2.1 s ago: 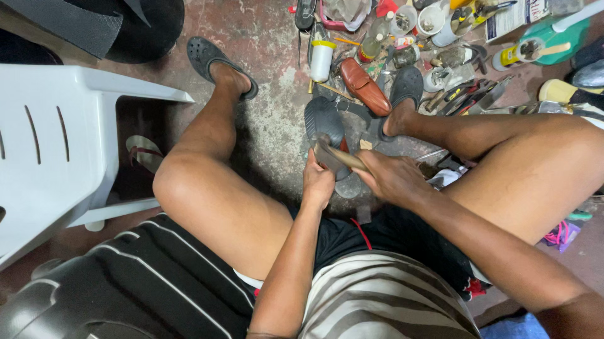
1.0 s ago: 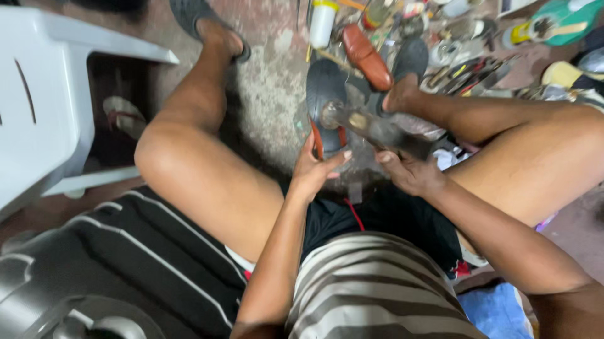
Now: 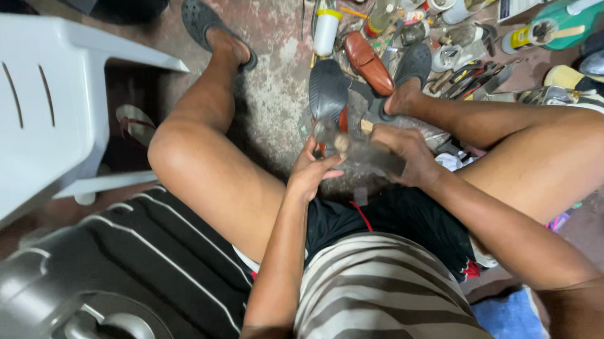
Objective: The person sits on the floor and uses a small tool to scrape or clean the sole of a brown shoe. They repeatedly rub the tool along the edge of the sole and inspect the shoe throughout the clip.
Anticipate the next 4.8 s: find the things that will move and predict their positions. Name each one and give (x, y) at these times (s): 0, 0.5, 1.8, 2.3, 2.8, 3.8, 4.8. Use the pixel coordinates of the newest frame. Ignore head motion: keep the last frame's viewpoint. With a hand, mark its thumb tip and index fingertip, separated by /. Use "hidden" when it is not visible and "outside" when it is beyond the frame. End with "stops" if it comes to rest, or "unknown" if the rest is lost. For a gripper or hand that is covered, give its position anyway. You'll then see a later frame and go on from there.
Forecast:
brown heeled loafer: (328, 105) (338, 107) (341, 117) (343, 115) (345, 119) (342, 136) (352, 108)
wooden-handled hammer: (357, 150) (353, 147) (396, 138) (364, 157) (352, 163) (365, 138) (573, 197)
left hand: (343, 159)/(327, 131) (344, 158)/(321, 130) (353, 172)/(326, 132) (356, 183)/(331, 139) (351, 187)/(339, 137) (358, 180)/(333, 138) (351, 132)/(332, 123)
right hand: (369, 161)/(378, 154) (367, 151)/(377, 141) (392, 166)/(400, 144) (392, 173)/(375, 146) (367, 171)/(375, 157) (368, 145)/(368, 132) outside/(584, 197)

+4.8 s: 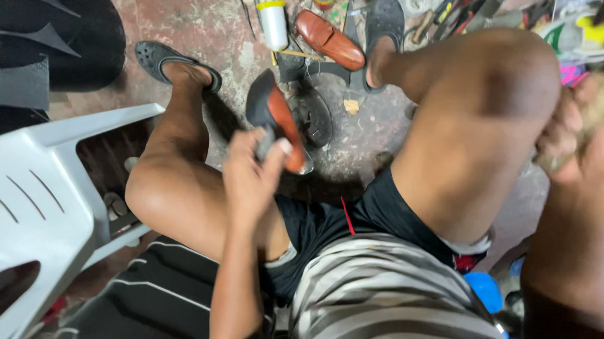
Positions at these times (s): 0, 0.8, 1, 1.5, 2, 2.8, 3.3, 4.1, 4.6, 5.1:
brown heeled loafer: (277, 122) (283, 152) (300, 211) (281, 191) (286, 205) (272, 144) (263, 144) (274, 151) (283, 138) (272, 146)
left hand: (283, 150)/(265, 143) (170, 175)/(228, 157) (181, 206)/(251, 196) (103, 243)/(169, 221) (353, 222)/(349, 204) (324, 183)/(324, 185) (326, 191)/(322, 187) (307, 182)/(314, 176) (306, 172)/(307, 179) (302, 179)/(307, 181)
right hand: outside/(586, 123) (597, 66)/(585, 43) (482, 229)/(464, 133) (354, 239)/(336, 171) (335, 233)/(329, 166) (342, 160)/(317, 141) (334, 172)/(312, 139) (329, 156)/(304, 135) (338, 144)/(302, 156) (334, 152)/(310, 136)

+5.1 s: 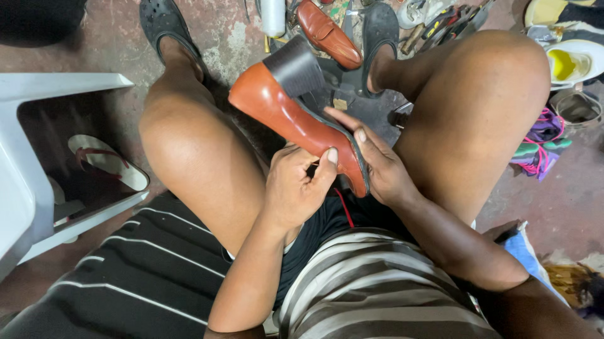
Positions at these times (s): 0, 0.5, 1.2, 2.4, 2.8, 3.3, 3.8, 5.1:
brown heeled loafer: (297, 118) (302, 132) (302, 132) (316, 126) (302, 130) (279, 161) (272, 143) (301, 104)
left hand: (332, 153)/(335, 156) (342, 168)/(345, 163) (349, 154)/(354, 162) (302, 142)/(316, 107) (300, 155)/(309, 120) (275, 189)/(281, 159) (241, 161)/(254, 119) (294, 129)/(294, 96)
right hand: (361, 131)/(331, 115) (366, 133)/(340, 111) (359, 133)/(337, 137) (371, 165)/(376, 109) (367, 173)/(384, 104) (363, 209)/(367, 169) (355, 191)/(365, 154) (386, 130)/(360, 144)

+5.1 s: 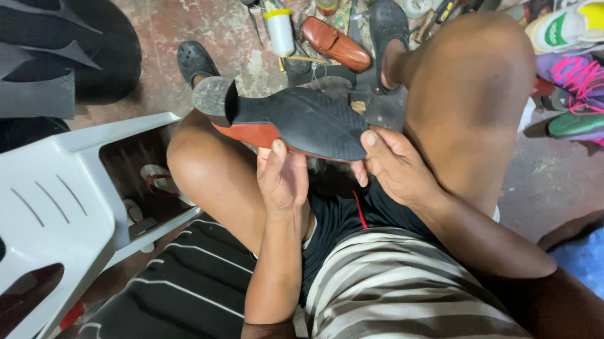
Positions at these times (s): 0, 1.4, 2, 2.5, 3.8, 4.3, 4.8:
brown heeled loafer: (283, 122) (302, 152) (295, 151) (308, 148) (310, 150) (311, 127) (309, 134)
left hand: (278, 147)/(278, 116) (303, 155)/(294, 134) (281, 152)/(297, 128) (303, 147)/(297, 128) (273, 131)/(280, 113) (288, 140)/(292, 132) (335, 164)/(320, 134)
right hand: (368, 132)/(348, 149) (324, 192)/(327, 147) (321, 205)/(322, 148) (336, 167)/(332, 147) (354, 150)/(342, 141) (371, 143)/(347, 157) (366, 141)/(347, 166)

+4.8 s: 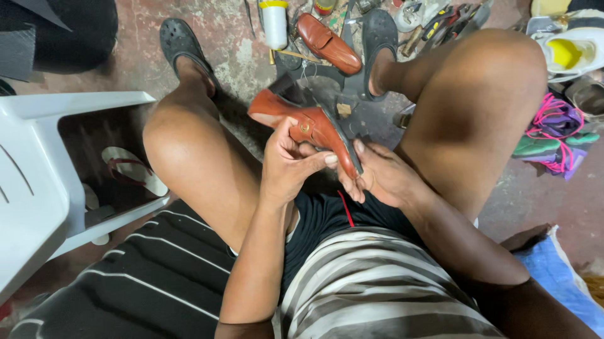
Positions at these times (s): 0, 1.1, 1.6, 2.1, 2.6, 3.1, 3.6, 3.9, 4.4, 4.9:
brown heeled loafer: (307, 124) (324, 125) (321, 111) (265, 117) (300, 111) (296, 108) (282, 117) (294, 113) (295, 107) (291, 95)
left hand: (332, 156)/(319, 125) (312, 118)/(330, 105) (302, 107)/(327, 102) (226, 123)/(276, 93) (327, 214)/(319, 160) (354, 170)/(345, 153) (311, 164)/(316, 164) (309, 171)/(312, 162) (314, 171)/(312, 162) (324, 163)/(319, 144)
right hand: (362, 138)/(339, 161) (331, 121)/(351, 139) (323, 117)/(346, 127) (361, 97)/(352, 114) (338, 121)/(306, 108) (343, 106)/(315, 105) (339, 142)/(310, 97) (333, 160)/(309, 89) (335, 163)/(310, 94) (337, 157)/(323, 85)

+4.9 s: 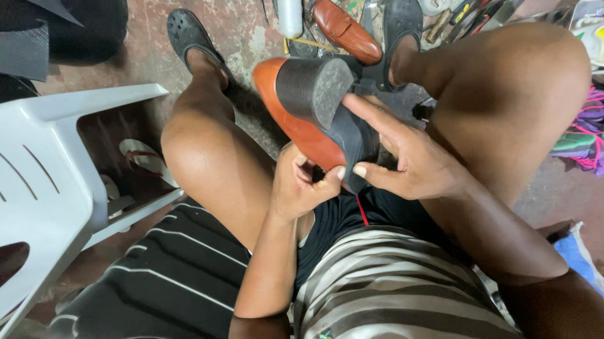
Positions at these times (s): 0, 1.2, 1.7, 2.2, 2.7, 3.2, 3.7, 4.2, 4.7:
brown heeled loafer: (316, 122) (275, 115) (167, 32) (219, 59) (256, 81) (242, 75) stops
brown heeled loafer: (346, 31) (346, 31) (346, 31) (346, 31) (346, 31) (338, 38) (346, 56) (376, 16) (338, 55)
left hand: (342, 173)/(336, 153) (268, 133)/(278, 106) (193, 72)/(184, 61) (219, 45)/(210, 43) (247, 26)/(227, 19) (387, 64)/(377, 61) (384, 46)/(383, 39) outside (335, 40)/(327, 48)
right hand: (357, 170)/(343, 94) (520, 207)/(498, 163) outside (393, 117)/(386, 78) (397, 98)/(393, 41) (404, 99)/(408, 49) (425, 82)/(435, 37) (462, 42)/outside (392, 45)/(338, 74)

